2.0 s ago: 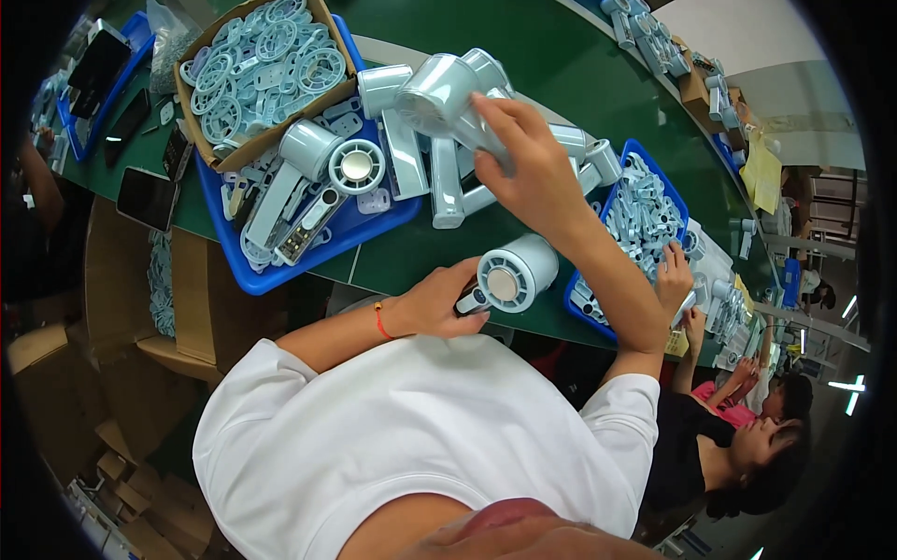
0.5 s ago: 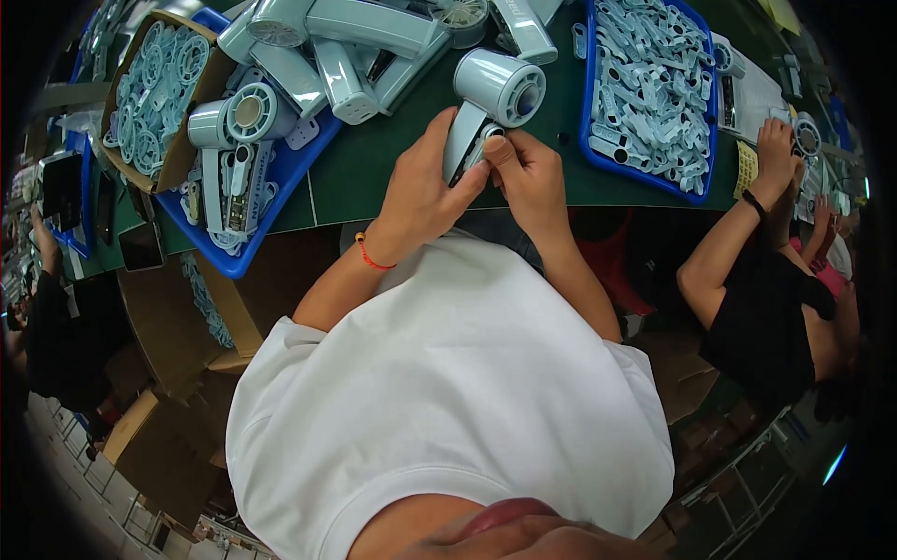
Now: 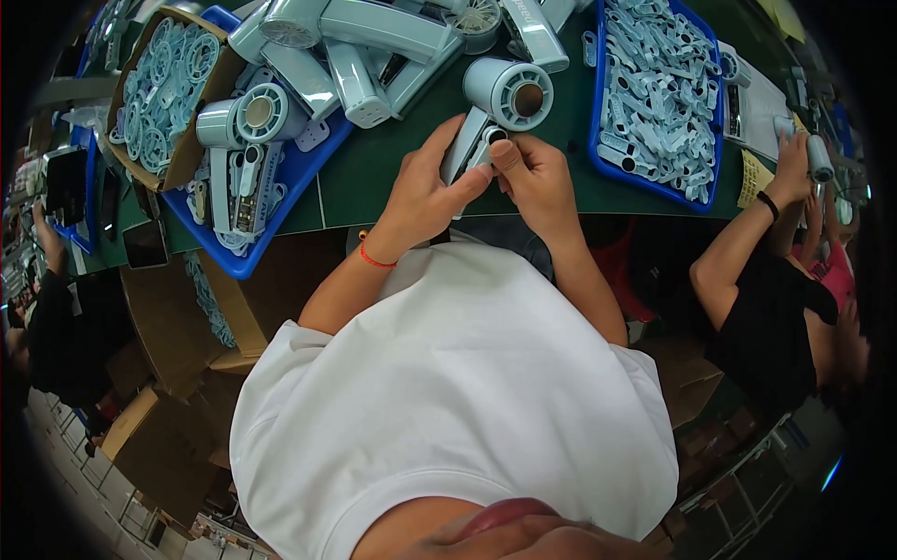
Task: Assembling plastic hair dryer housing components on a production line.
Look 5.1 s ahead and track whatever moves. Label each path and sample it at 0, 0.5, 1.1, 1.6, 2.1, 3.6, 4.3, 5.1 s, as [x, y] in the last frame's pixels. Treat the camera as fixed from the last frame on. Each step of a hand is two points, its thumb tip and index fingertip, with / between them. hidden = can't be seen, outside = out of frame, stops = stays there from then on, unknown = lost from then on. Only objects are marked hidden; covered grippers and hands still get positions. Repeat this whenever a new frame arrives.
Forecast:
light blue dryer housing with open handle: [493, 115] [583, 190] [433, 165] [462, 170] [463, 171] [457, 168] [455, 168] [544, 133]
left hand: [490, 175]/[473, 125] [453, 189]/[444, 142] [489, 243]/[508, 226] [461, 192]/[475, 150] [464, 197]/[477, 154] [456, 176]/[467, 152] [472, 194]/[473, 150] [513, 198]/[511, 129]
right hand: [493, 141]/[494, 166] [505, 165]/[530, 132] [478, 186]/[462, 129] [493, 187]/[501, 143] [486, 196]/[491, 149] [489, 188]/[488, 150] [486, 190]/[488, 151] [529, 176]/[509, 125]

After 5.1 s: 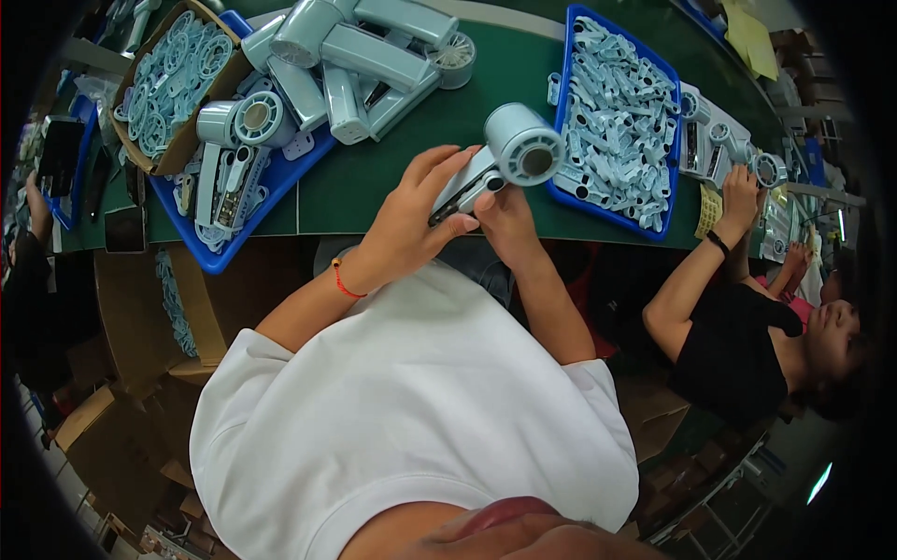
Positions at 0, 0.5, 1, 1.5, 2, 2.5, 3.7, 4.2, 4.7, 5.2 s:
light blue dryer housing with open handle: [500, 162] [485, 179] [483, 176] [478, 157] [462, 171] [463, 163] [463, 158] [465, 161] [532, 189] [400, 180]
light blue dryer housing: hidden outside [523, 9] [489, 41] [489, 41] hidden hidden hidden hidden hidden
left hand: [470, 220]/[471, 157] [450, 220]/[455, 170] [453, 217]/[455, 168] [469, 213]/[473, 173] [450, 215]/[450, 204] [451, 220]/[458, 188] [451, 210]/[434, 169] [448, 208]/[436, 171] [425, 204]/[427, 172] [461, 288]/[471, 289]
right hand: [484, 197]/[471, 157] outside [517, 38]/[532, 9] [469, 160]/[506, 94] [449, 167]/[482, 107] [494, 158]/[507, 105] [466, 171]/[441, 152] [465, 175]/[447, 160] [468, 188]/[473, 163] [432, 198]/[425, 151]

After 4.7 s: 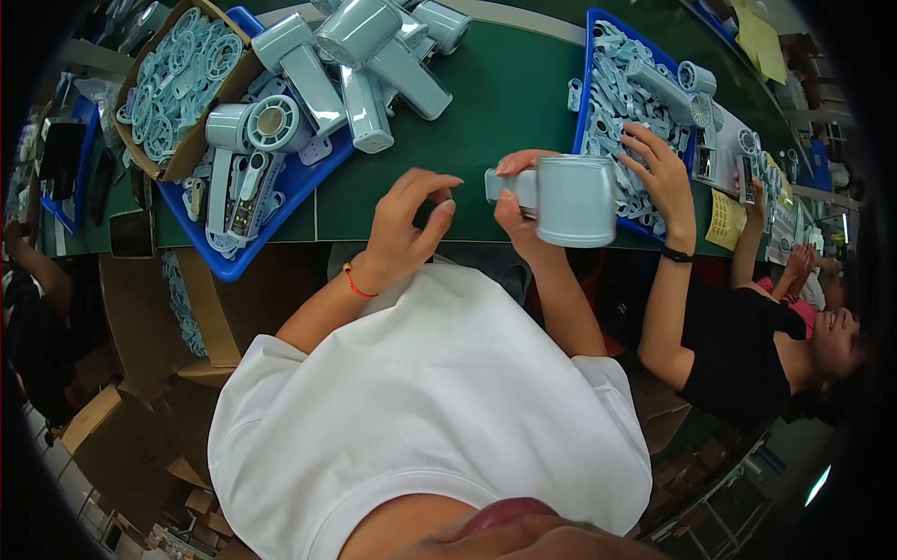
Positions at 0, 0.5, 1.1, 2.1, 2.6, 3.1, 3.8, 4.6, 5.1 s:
light blue dryer housing with open handle: [558, 196] [422, 183] [449, 198] [447, 201] [444, 201] [443, 201] [481, 159] [487, 170] [470, 204]
left hand: [448, 207]/[452, 175] [485, 295]/[496, 297] [447, 214]/[456, 180] [450, 222]/[458, 182] [446, 215]/[456, 182] [441, 212]/[451, 182] [494, 245]/[457, 152] [478, 239]/[459, 158] [459, 233]/[454, 184]
right hand: [493, 192]/[499, 168] [454, 200]/[449, 154] [476, 213]/[476, 175] [470, 215]/[470, 179] [468, 220]/[470, 180] [464, 220]/[464, 178] [488, 212]/[480, 176] [481, 210]/[478, 209] [485, 220]/[476, 178]

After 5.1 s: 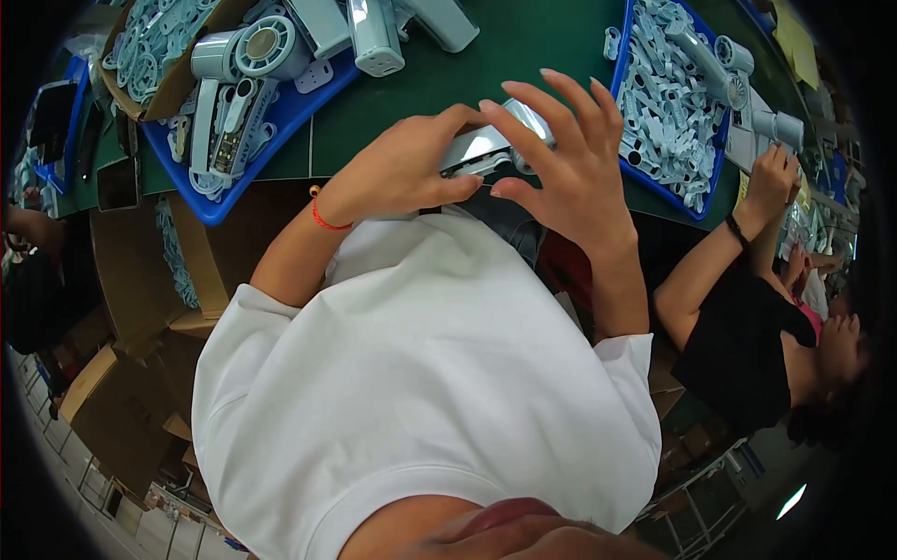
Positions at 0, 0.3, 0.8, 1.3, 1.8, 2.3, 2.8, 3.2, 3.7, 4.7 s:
light blue dryer housing with open handle: [493, 141] [490, 158] [477, 129] [488, 118] [488, 118] [488, 118] [488, 118] [509, 112] [531, 82] [499, 54]
left hand: [476, 174]/[474, 121] [471, 177]/[480, 135] [409, 305]/[408, 263] unknown
right hand: [508, 162]/[504, 111] [507, 175]/[496, 126] [508, 146]/[484, 106] outside outside outside outside [527, 74]/[553, 37] [508, 81]/[565, 11] [493, 90]/[507, 88]

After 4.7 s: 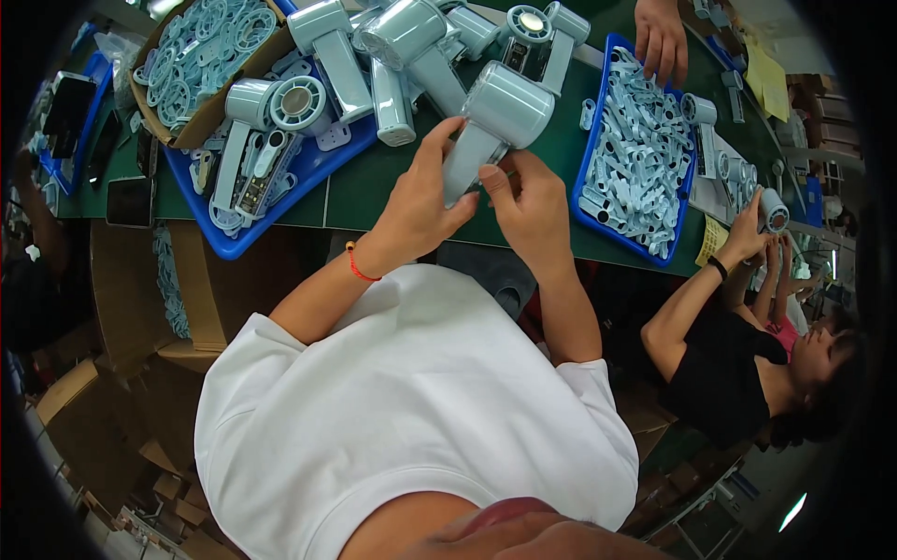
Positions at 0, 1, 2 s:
left hand: [473, 197]/[453, 121] [476, 204]/[465, 131] [483, 204]/[469, 136]
right hand: [484, 162]/[495, 158] [481, 172]/[493, 190] [493, 174]/[501, 191]

